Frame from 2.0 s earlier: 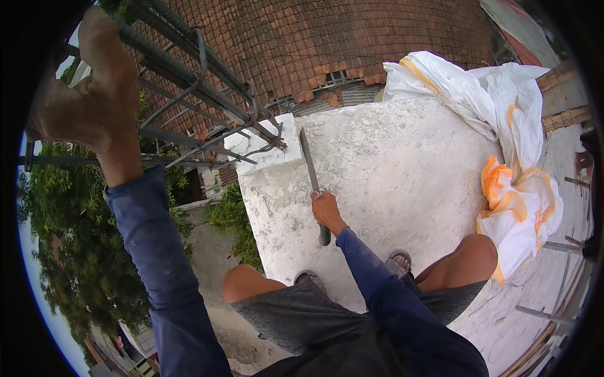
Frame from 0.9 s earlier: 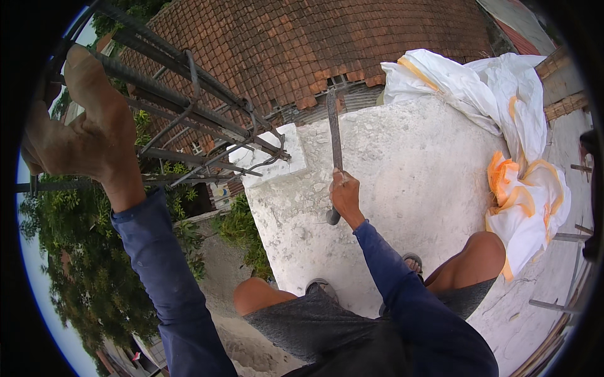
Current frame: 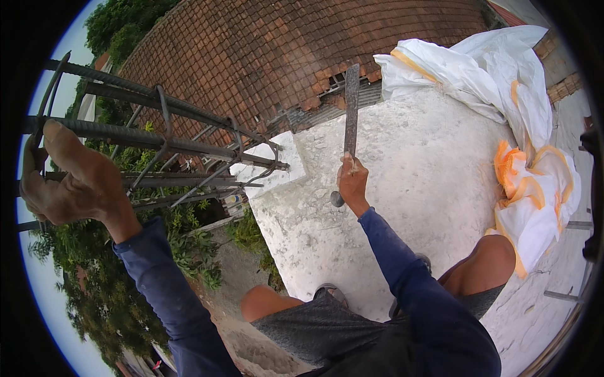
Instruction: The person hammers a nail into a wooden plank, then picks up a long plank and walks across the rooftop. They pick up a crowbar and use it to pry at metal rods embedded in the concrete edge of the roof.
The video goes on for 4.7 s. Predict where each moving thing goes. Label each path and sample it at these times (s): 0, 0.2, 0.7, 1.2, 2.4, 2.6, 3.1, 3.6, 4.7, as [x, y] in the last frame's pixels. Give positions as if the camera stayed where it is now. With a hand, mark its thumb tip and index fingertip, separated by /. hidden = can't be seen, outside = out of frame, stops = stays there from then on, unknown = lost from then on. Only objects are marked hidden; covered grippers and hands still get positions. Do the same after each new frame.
machete with curved dark handle: [350, 138] [325, 179] [334, 189] [341, 158] [338, 186] [345, 186] [332, 214] [331, 200] [337, 181]
left hand: [58, 123]/[41, 133] [59, 125]/[43, 138] [56, 119]/[47, 121] [70, 130]/[56, 126] [74, 129]/[59, 131] [74, 138]/[58, 132] [66, 132]/[55, 124] [69, 116]/[44, 122] unknown
right hand: [341, 164]/[340, 173] [328, 176]/[333, 187] [333, 189]/[337, 203] [342, 186]/[341, 197] [342, 198]/[343, 210] [342, 204]/[343, 214] [338, 214]/[341, 229] [332, 195]/[341, 208] [338, 182]/[342, 196]

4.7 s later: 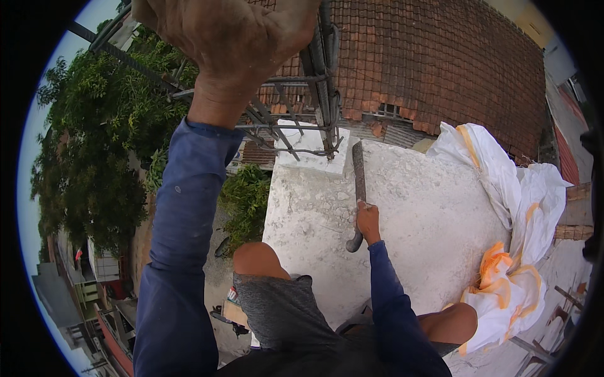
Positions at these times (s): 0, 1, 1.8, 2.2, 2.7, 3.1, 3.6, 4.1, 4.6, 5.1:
machete with curved dark handle: [361, 195] [349, 222] [369, 201] [357, 200] [356, 196] [393, 160] [381, 162] [357, 181] [356, 195] [338, 227]
right hand: [362, 196]/[358, 209] [344, 227]/[343, 238] [370, 205]/[365, 214] [357, 199]/[356, 210] [359, 193]/[358, 206] [378, 173]/[373, 179] [368, 173]/[363, 183] [363, 179]/[360, 188] [353, 199]/[353, 209] [332, 234]/[336, 242]

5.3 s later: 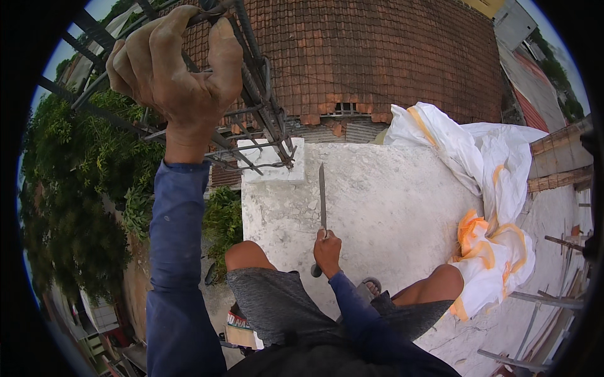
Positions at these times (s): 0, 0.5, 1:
machete with curved dark handle: [324, 220] [343, 230] [457, 230]
left hand: [228, 29]/[199, 12] [205, 34]/[178, 22] [191, 29]/[156, 20]
right hand: [322, 227]/[322, 237] [340, 238]/[340, 245] [447, 221]/[457, 230]

